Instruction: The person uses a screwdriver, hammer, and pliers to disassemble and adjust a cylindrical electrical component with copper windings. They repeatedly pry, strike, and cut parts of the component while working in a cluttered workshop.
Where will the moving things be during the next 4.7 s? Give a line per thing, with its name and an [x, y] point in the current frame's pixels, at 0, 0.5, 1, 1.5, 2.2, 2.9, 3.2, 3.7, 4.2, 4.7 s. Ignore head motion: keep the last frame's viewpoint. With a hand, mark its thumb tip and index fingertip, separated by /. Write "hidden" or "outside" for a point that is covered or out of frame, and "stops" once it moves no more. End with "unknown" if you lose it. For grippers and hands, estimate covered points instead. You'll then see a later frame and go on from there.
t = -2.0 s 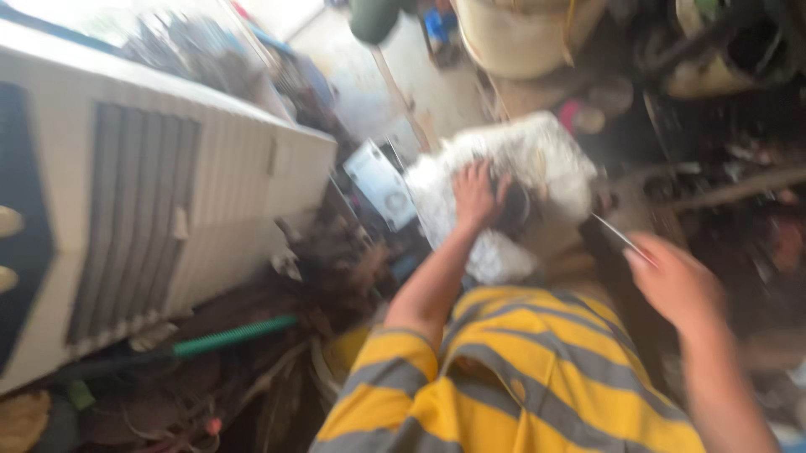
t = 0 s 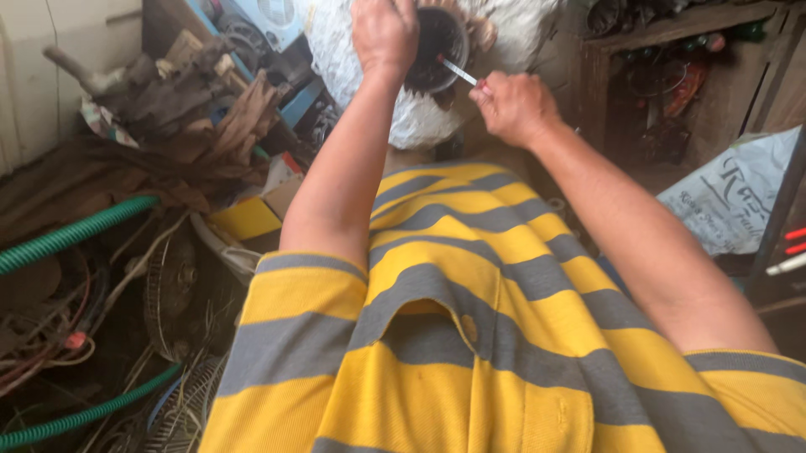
rusty finned cylindrical motor housing: hidden [429, 46] [435, 59] [428, 48] [414, 46] [396, 20] [395, 27] [408, 33] [406, 33] [356, 30]
red-handled screwdriver: [475, 82] [455, 80] [465, 93] [458, 86] [518, 170] [803, 147] outside hidden hidden hidden
right hand: [473, 92]/[489, 93] [456, 88]/[474, 89] [459, 98]/[476, 112] [454, 94]/[469, 101] [515, 174]/[526, 174] [795, 144]/outside outside [752, 283]/[759, 284] [619, 200]/[626, 198] [417, 93]/[415, 82]

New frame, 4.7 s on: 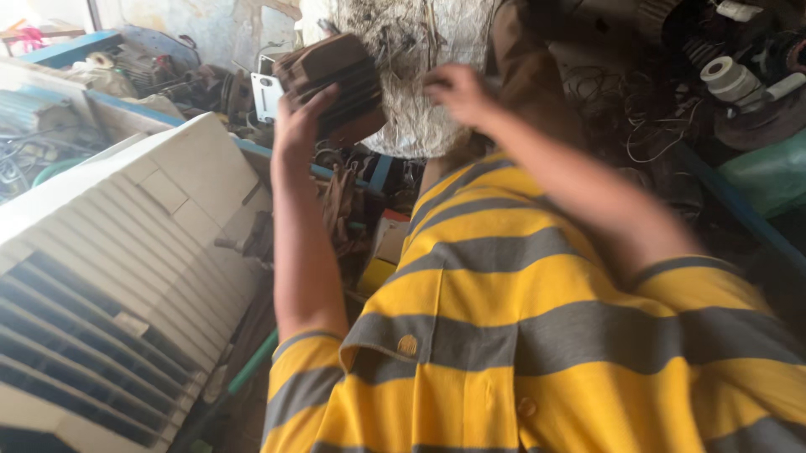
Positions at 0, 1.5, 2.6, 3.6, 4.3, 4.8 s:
rusty finned cylindrical motor housing: [332, 91] [326, 115] [328, 115] [325, 113] [324, 114] [345, 101]
left hand: [331, 91]/[315, 80] [319, 129]/[319, 114] [323, 125]/[321, 110] [306, 116]/[311, 99] [305, 116]/[310, 100] [335, 107]/[336, 97]
right hand: [423, 90]/[416, 83] [372, 84]/[363, 104] [403, 53]/[407, 50] [422, 49]/[428, 33] [391, 97]/[370, 107] [404, 85]/[392, 78]

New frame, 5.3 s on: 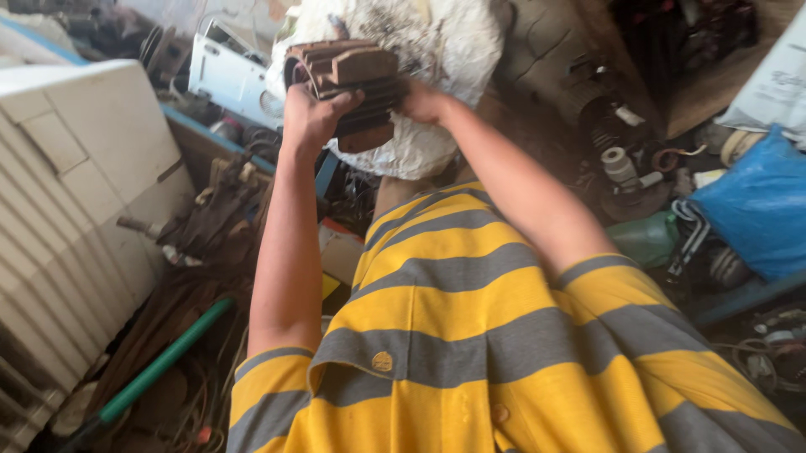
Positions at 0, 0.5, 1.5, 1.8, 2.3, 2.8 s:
rusty finned cylindrical motor housing: [345, 93] [358, 94] [359, 71] [355, 74] [372, 70] [370, 70]
left hand: [357, 96]/[351, 82] [388, 104]/[364, 98] [400, 71]/[354, 81] [388, 90]/[349, 87] [405, 88]/[376, 84] [408, 90]/[375, 82]
right hand: [392, 106]/[370, 93] [442, 92]/[431, 72] outside outside outside outside

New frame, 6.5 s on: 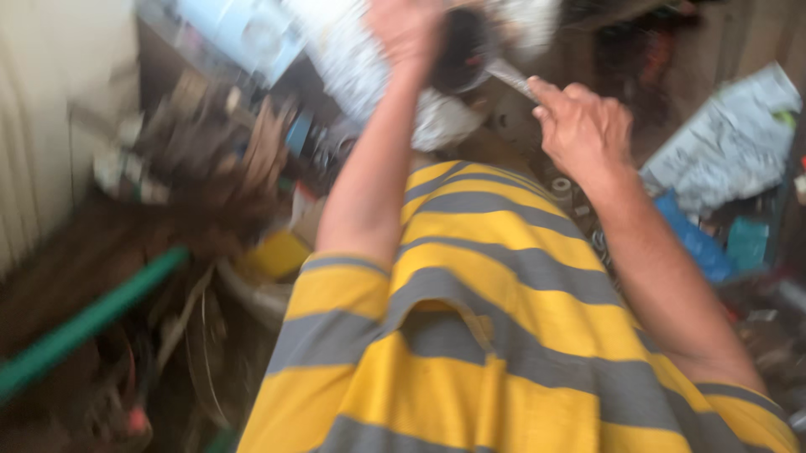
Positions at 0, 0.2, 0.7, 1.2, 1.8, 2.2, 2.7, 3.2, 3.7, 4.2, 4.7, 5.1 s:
rusty finned cylindrical motor housing: hidden [442, 53] [450, 52] [462, 46] [458, 48] [468, 43] [469, 48] [470, 39] [470, 31] stops
flat metal file: [510, 78] [660, 89] outside hidden hidden hidden hidden hidden hidden hidden hidden hidden
long steel rod chisel: hidden hidden hidden hidden hidden [599, 54] [533, 109] [565, 81] [553, 109] [533, 90] [535, 77] [536, 70]
right hand: [545, 109]/[540, 82] [655, 128]/[672, 105] outside [586, 18]/[590, 18] [582, 8]/[589, 9] [618, 88]/[616, 93] [564, 147]/[568, 151] [616, 116]/[623, 121] [588, 137]/[589, 141] [566, 120]/[572, 132] [565, 98]/[575, 108] [571, 96]/[580, 110]

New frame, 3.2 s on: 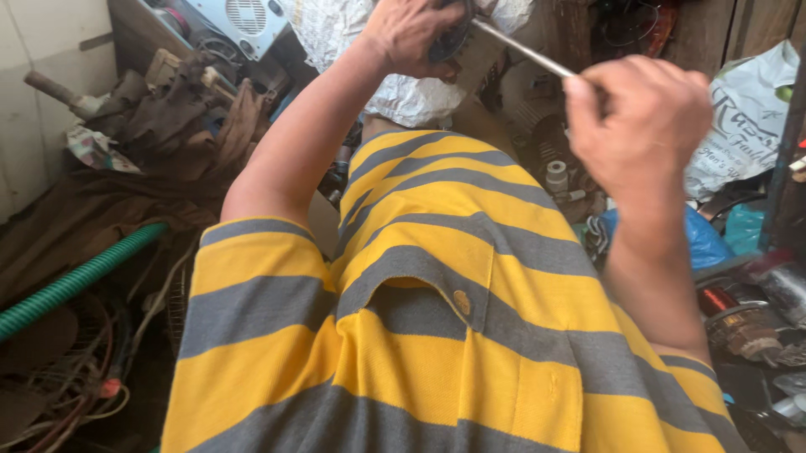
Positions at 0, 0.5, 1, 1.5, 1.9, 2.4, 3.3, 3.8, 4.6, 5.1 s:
rusty finned cylindrical motor housing: [441, 10] [442, 1] [447, 0] [443, 1] [445, 2] [438, 8] [426, 9] [432, 8] [419, 8] [425, 4]
long steel rod chisel: [526, 53] [528, 87] [505, 66] [506, 51] [504, 42] [495, 58] [501, 71] [464, 65] [444, 70] [485, 65]
right hand: [580, 92]/[588, 98] [564, 118]/[567, 122] [540, 99]/[547, 112] [537, 74]/[548, 85] [542, 71]/[553, 87] [531, 78]/[538, 90] [518, 78]/[523, 80] [715, 105]/[709, 104] outside [700, 213]/[697, 196]

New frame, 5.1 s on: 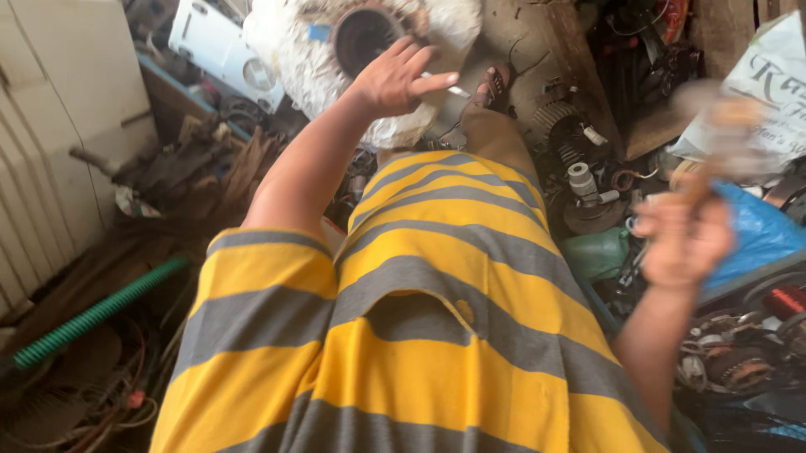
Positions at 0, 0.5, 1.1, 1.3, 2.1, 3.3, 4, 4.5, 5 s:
rusty finned cylindrical motor housing: [373, 40] [379, 53] [369, 52] [373, 43] [358, 57] [376, 51] [364, 44] [359, 43] [350, 60]
long steel rod chisel: [443, 84] [467, 79] [458, 76] [458, 79] [444, 78] hidden [395, 48] outside [805, 18]
wooden-handled ball-peen hammer: [708, 161] [430, 142] [469, 153] [476, 116] [524, 135] outside stops
left hand: [419, 93]/[459, 81] [429, 81]/[476, 73] [422, 76]/[471, 68] [424, 81]/[475, 76] [423, 82]/[469, 68] [352, 32]/[347, 5] [412, 55]/[418, 57] [380, 66]/[355, 52] [362, 78]/[345, 81]
right hand: [683, 204]/[681, 186] [514, 174]/[516, 136] [537, 187]/[545, 154] [523, 171]/[530, 135] [522, 167]/[519, 153] outside [434, 109]/[438, 76] outside outside

